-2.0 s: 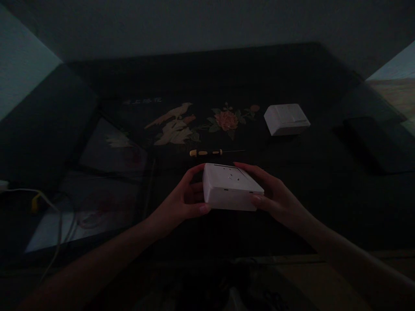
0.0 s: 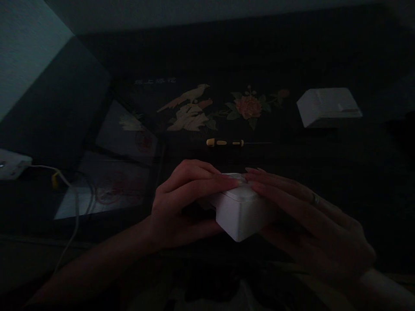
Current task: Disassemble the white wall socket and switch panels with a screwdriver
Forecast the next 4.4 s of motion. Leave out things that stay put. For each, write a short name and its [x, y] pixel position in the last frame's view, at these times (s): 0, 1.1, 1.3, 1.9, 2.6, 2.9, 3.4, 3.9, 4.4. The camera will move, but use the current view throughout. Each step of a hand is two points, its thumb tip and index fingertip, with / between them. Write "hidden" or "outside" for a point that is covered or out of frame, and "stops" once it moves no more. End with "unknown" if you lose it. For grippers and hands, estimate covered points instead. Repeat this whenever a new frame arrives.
white wall socket box: [241, 207] [253, 208] [254, 210] [250, 205] [257, 198] [243, 199] [241, 206] [241, 204] [248, 173]
left hand: [239, 224]/[243, 184] [230, 227]/[237, 179] [226, 227]/[234, 184] [225, 223]/[229, 183] [224, 244]/[221, 145] [206, 226]/[219, 152] [209, 218]/[224, 161] [213, 235]/[220, 142] [214, 182]/[225, 158]
right hand: [258, 214]/[242, 181] [274, 219]/[271, 174] [275, 221]/[269, 180] [267, 225]/[274, 177] [282, 207]/[291, 170] [271, 206]/[284, 172] [274, 210]/[288, 175] [250, 242]/[285, 144] [249, 205]/[273, 141]

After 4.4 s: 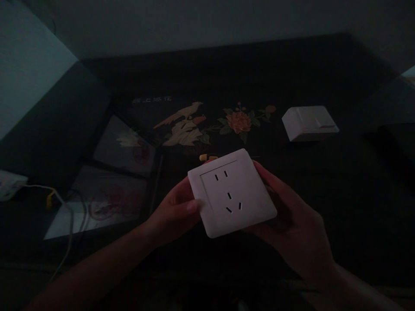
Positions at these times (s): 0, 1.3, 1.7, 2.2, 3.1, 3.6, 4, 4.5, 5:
white wall socket box: [231, 193] [221, 207] [248, 209] [331, 167] [326, 156] stops
yellow and black screwdriver: [211, 157] [211, 157] [211, 157] [211, 157] [211, 157] [231, 159] [244, 159] [293, 149] [299, 150]
left hand: [201, 202]/[214, 176] [207, 191]/[211, 175] [223, 218]/[219, 165] [304, 187]/[303, 146] [303, 176]/[304, 142] [249, 155]/[254, 142] [230, 163]/[235, 162] [283, 141]/[279, 135] unknown
right hand: [237, 222]/[253, 162] [230, 228]/[223, 180] [256, 229]/[256, 172] [334, 189]/[342, 142] [330, 174]/[344, 133] [386, 166]/[403, 133] [269, 196]/[260, 185] [275, 174]/[265, 167] [281, 175]/[273, 170]

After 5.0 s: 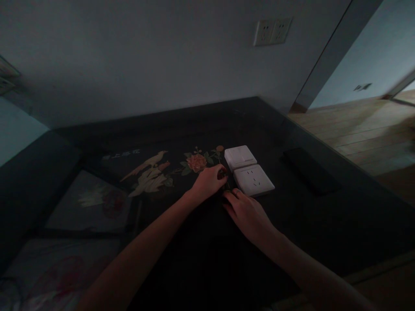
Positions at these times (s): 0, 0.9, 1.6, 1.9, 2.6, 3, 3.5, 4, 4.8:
right hand: [228, 203]/[223, 200] [226, 206]/[220, 206] [166, 270]/[160, 204] outside/[132, 221] [153, 256]/[158, 250] [158, 253]/[156, 248] [163, 254]/[157, 246] [163, 251]/[156, 248] [165, 256]/[152, 249]

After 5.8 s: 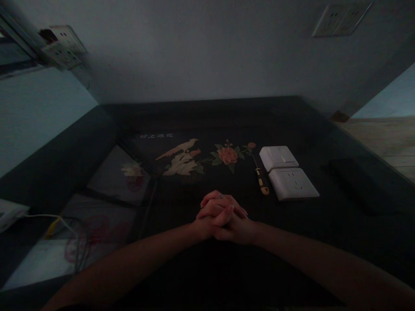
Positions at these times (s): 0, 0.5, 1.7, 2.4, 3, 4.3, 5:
left hand: [233, 224]/[245, 226] [231, 214]/[244, 221] unknown

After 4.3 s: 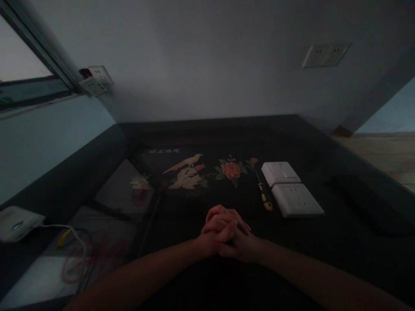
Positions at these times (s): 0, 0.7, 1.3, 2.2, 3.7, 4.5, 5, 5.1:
white wall socket box: [297, 200] [297, 200] [297, 200] [297, 200] [295, 198] [227, 201] [220, 213] [220, 218]
left hand: [234, 233]/[247, 236] [235, 228]/[253, 235] [233, 228]/[250, 235] [239, 234]/[249, 235] [302, 203]/[280, 184] [225, 220]/[220, 190] [228, 235]/[203, 187] [230, 240]/[206, 188]
right hand: [209, 247]/[201, 237] [211, 246]/[201, 236] [209, 248]/[201, 237] [210, 247]/[201, 236] [309, 200]/[303, 189] [245, 205]/[238, 194] [233, 212]/[226, 199] [232, 215]/[225, 200]

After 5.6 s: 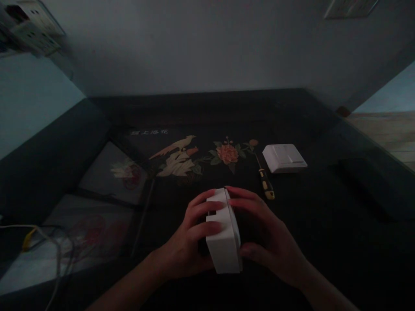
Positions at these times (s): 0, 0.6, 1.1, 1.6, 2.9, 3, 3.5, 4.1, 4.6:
white wall socket box: [224, 232] [227, 258] [222, 237] [216, 232] [203, 218] [204, 220] [202, 229] [224, 270] [234, 274]
white socket cover frame: hidden hidden [236, 238] [236, 243] [243, 227] [248, 224] [233, 222] [218, 176] [162, 185]
left hand: [226, 258]/[221, 227] outside/[217, 210] [232, 285]/[207, 193] [229, 270]/[209, 190] [181, 207]/[201, 182] [182, 211]/[201, 182] [181, 213]/[202, 184] [213, 282]/[236, 213] outside/[255, 234]
right hand: [237, 249]/[229, 203] [234, 257]/[235, 216] [229, 213]/[231, 209] [228, 213]/[229, 211] [249, 201]/[246, 198] [250, 198]/[247, 195] [241, 207]/[236, 192] [227, 168]/[228, 164] [157, 173]/[159, 165]

